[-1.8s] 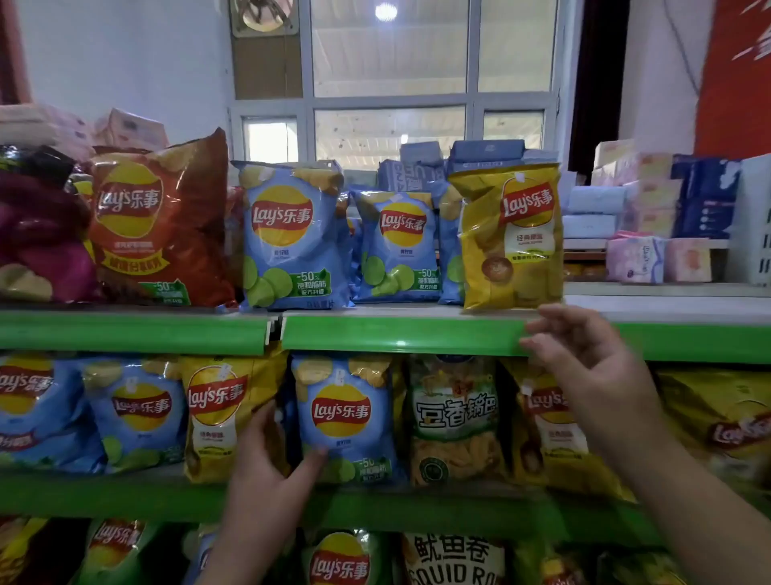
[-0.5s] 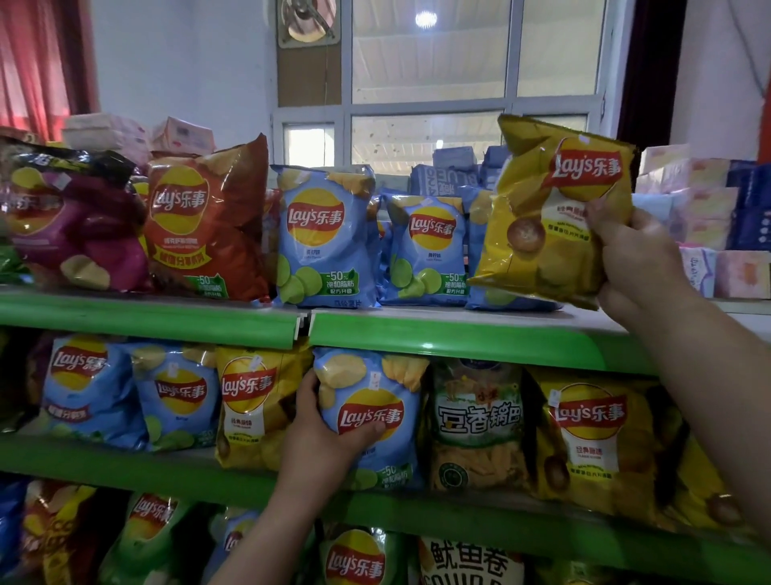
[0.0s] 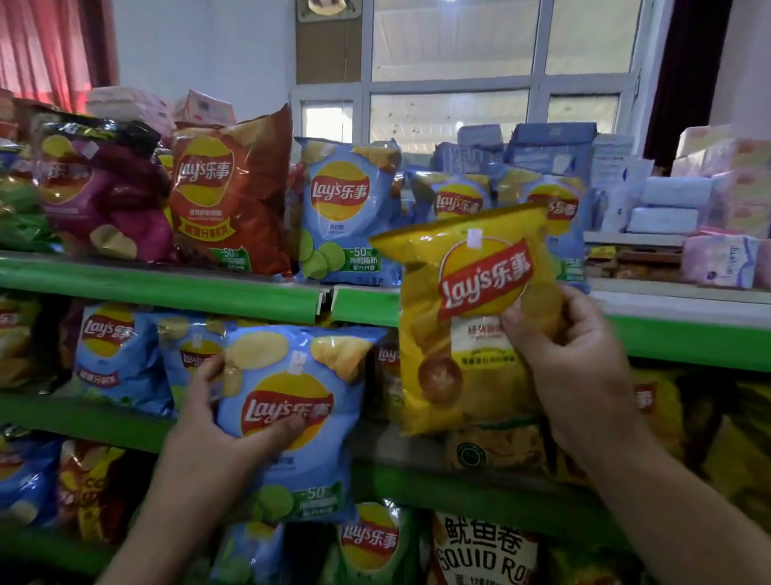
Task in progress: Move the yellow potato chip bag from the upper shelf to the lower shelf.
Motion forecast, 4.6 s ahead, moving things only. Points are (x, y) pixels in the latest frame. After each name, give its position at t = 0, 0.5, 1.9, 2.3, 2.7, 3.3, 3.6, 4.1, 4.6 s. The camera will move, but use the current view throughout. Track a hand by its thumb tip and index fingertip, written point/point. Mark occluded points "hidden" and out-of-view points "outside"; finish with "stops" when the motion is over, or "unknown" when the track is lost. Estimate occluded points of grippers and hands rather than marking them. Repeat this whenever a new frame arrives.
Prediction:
yellow Lay's chip bag: (476, 320) (393, 390) hidden (368, 402) (368, 402) (391, 386) (391, 386) (392, 399) (393, 389)
blue lime Lay's chip bag: (293, 422) (194, 376) (365, 371) (441, 296) (491, 208) (460, 217) stops
transparent rice crust snack bag: (494, 444) (494, 444) (494, 444) (494, 444) (494, 444) (494, 444) (494, 444) (498, 407) (512, 402)
left hand: (299, 420)/(227, 346) (199, 376)/(109, 308) (378, 378)/(320, 316) (302, 348)/(282, 323) (381, 449)/(335, 353) (427, 416)/(406, 361) (429, 410)/(404, 359) (414, 429)/(389, 360) (414, 419)/(394, 370)
right hand: (506, 305)/(518, 282) (396, 402)/(425, 391) (389, 374)/(412, 334) (462, 294)/(476, 274) (511, 189)/(524, 182) (472, 203)/(483, 205) (509, 202)/(541, 179) (483, 402)/(544, 368) (494, 398)/(553, 367)

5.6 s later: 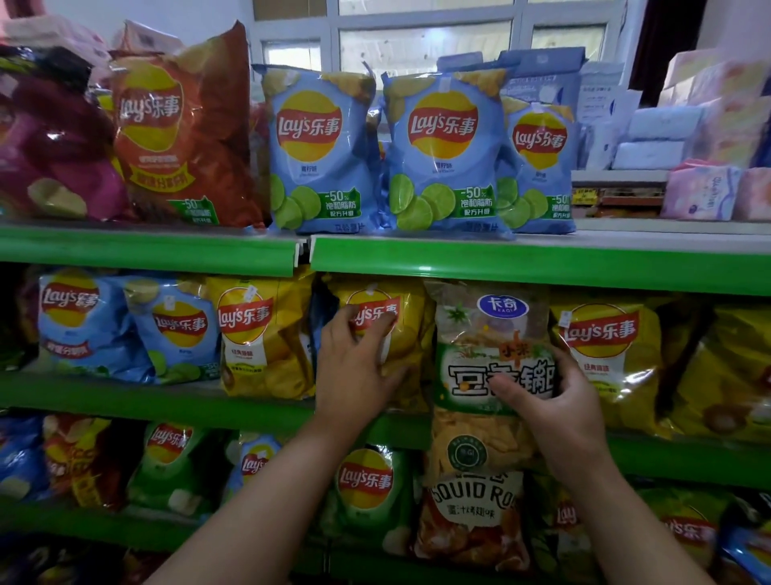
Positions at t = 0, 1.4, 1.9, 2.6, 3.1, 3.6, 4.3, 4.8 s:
transparent rice crust snack bag: (492, 376) (83, 416) (154, 418) (259, 421) (231, 421) (214, 423) (177, 438) (125, 446)
yellow Lay's chip bag: (261, 335) (247, 329) (268, 423) (488, 343) (459, 345) (492, 349) (499, 348) (499, 348)
left hand: (406, 364)/(386, 315) (89, 434)/(66, 394) unknown
right hand: (494, 385)/(518, 346) (236, 332)/(278, 289) (256, 438)/(307, 374) (479, 348)/(528, 320) (408, 341)/(443, 307) (465, 330)/(508, 299) (366, 392)/(398, 338) (357, 392)/(388, 337)

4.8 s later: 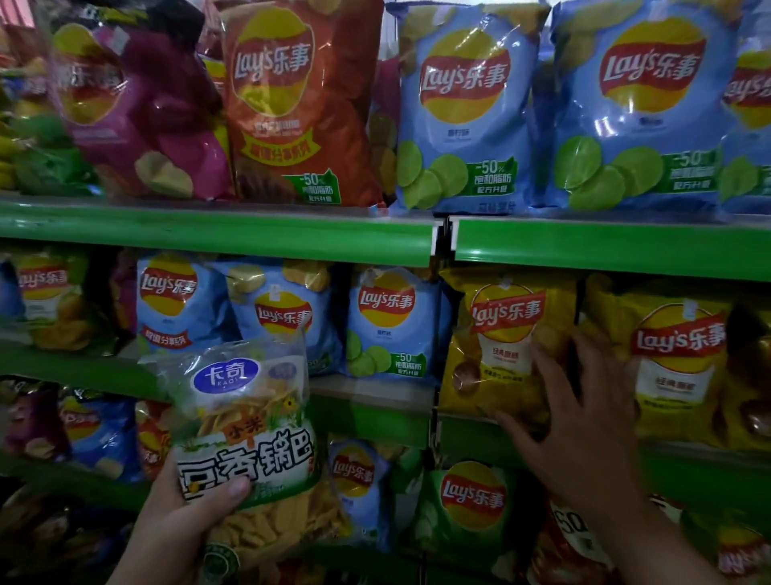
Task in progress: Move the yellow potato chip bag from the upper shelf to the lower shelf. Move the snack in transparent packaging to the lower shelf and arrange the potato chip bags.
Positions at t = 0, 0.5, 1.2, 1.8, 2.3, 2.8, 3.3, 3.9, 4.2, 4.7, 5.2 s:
transparent rice crust snack bag: (247, 456) (303, 439) (222, 508) outside outside outside outside outside outside (10, 290) (25, 288)
blue lime Lay's chip bag: (7, 289) (7, 289) (7, 289) (7, 289) (7, 289) (7, 289) (2, 282) outside outside (0, 336) (62, 348)
left hand: (248, 485)/(233, 423) (304, 489)/(287, 398) (173, 563)/(140, 495) outside outside outside outside outside outside outside outside
right hand: (497, 406)/(535, 342) (378, 454)/(396, 392) (197, 557)/(227, 475) outside outside outside/(35, 388) outside/(29, 263) outside outside outside (41, 352)/(35, 330)

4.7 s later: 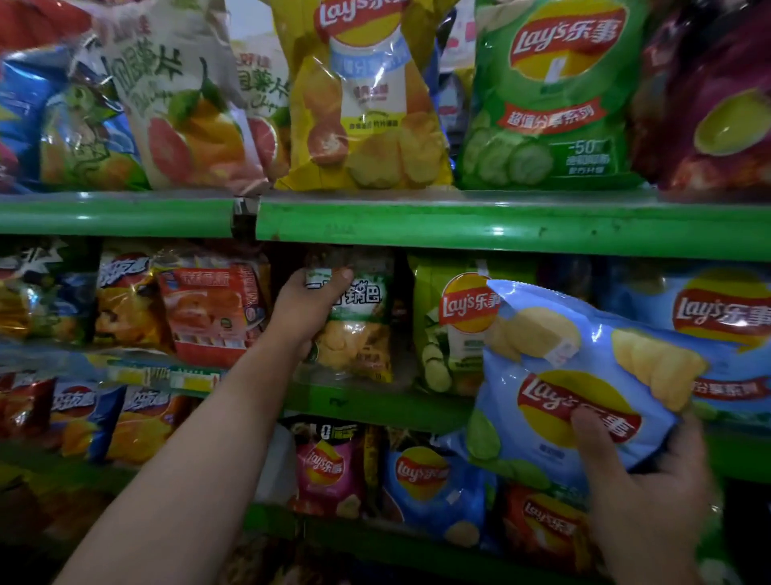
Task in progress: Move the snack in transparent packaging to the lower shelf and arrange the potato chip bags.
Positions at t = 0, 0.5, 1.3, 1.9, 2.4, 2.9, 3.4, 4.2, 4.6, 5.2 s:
transparent rice crust snack bag: (349, 314) (358, 309) (373, 306) stops
blue lime Lay's chip bag: (578, 392) (631, 404) (695, 441) outside outside outside hidden hidden outside outside
green cucumber Lay's chip bag: (464, 320) (464, 320) (464, 320) (464, 320) (464, 320) (464, 320) hidden hidden (406, 308) (403, 315)
left hand: (350, 264)/(311, 263) (362, 276)/(310, 264) (519, 347)/(469, 308) outside outside outside unknown
right hand: (577, 414)/(639, 382) (637, 413)/(698, 388) (736, 457)/outside outside outside outside unknown

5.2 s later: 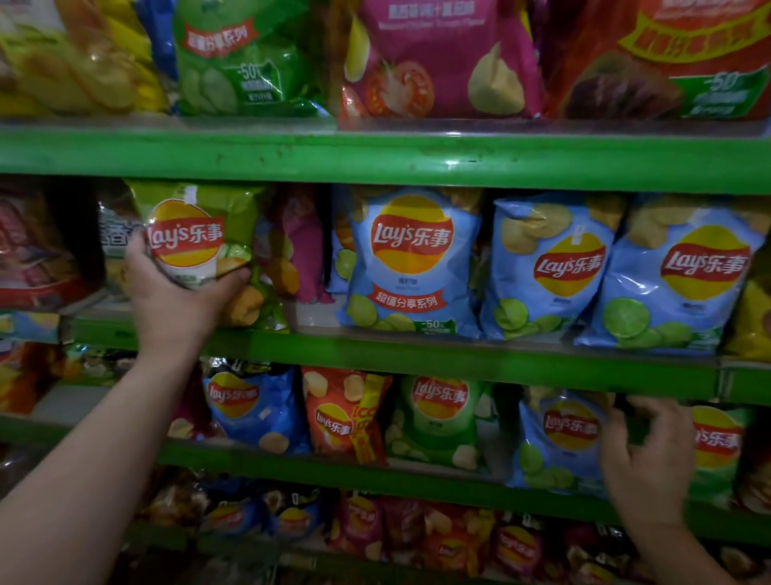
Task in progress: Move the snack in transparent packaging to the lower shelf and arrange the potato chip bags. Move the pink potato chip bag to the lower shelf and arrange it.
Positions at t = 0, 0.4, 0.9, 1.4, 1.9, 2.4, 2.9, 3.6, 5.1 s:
green cucumber Lay's chip bag: (199, 253) (226, 251) (233, 253) (246, 252) (279, 247) (287, 366) (295, 427) (324, 480) (278, 249)
pink and black Lay's chip bag: (187, 420) (187, 420) (187, 420) (169, 398) (178, 397) (145, 415) (125, 460) (193, 468) (174, 438)
left hand: (245, 271)/(152, 228) (271, 266)/(191, 223) (265, 281)/(176, 231) (144, 387)/(113, 376) (172, 393)/(145, 380) (132, 411)/(113, 401) (104, 456)/(81, 453) (167, 473)/(144, 427) (154, 435)/(115, 406)
right hand: (613, 405)/(619, 402) (590, 445)/(625, 437) (396, 401)/(406, 377) (217, 265)/(282, 218) (275, 223)/(278, 222) (290, 352)/(286, 345) (302, 418)/(301, 407) (340, 466)/(340, 450) (275, 249)/(303, 249)

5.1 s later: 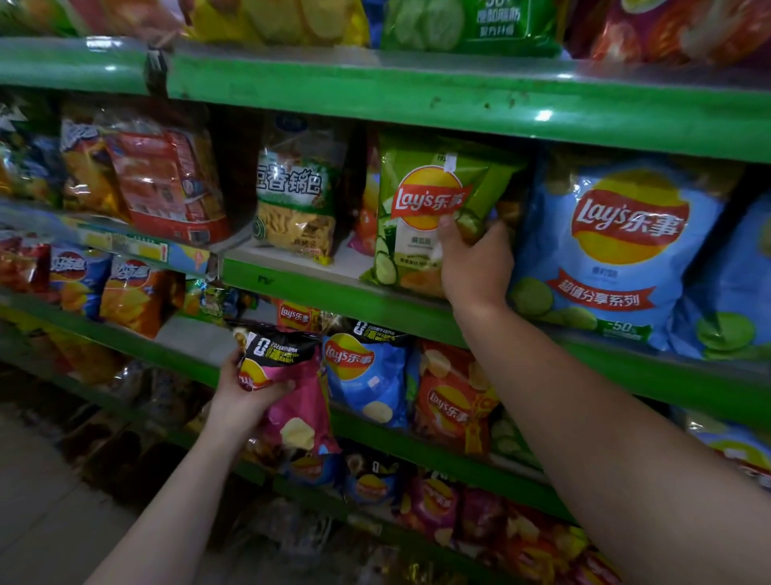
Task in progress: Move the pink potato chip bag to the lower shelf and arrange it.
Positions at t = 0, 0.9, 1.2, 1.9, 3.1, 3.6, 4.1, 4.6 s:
pink and black Lay's chip bag: (287, 386) (287, 394) (259, 395) (164, 399) (506, 460) outside outside outside
red-orange Lay's chip bag: (455, 398) (460, 393) (453, 476) (279, 335) (287, 351) (287, 351) hidden hidden
left hand: (297, 384)/(252, 347) (297, 388)/(252, 357) (270, 391)/(223, 358) (169, 390)/(114, 361) (468, 468)/(456, 389) (513, 497)/(521, 491) outside outside
right hand: (446, 215)/(468, 218) (460, 393)/(489, 398) (439, 489)/(476, 469) (273, 329)/(303, 332) (523, 451)/(540, 433) outside outside outside

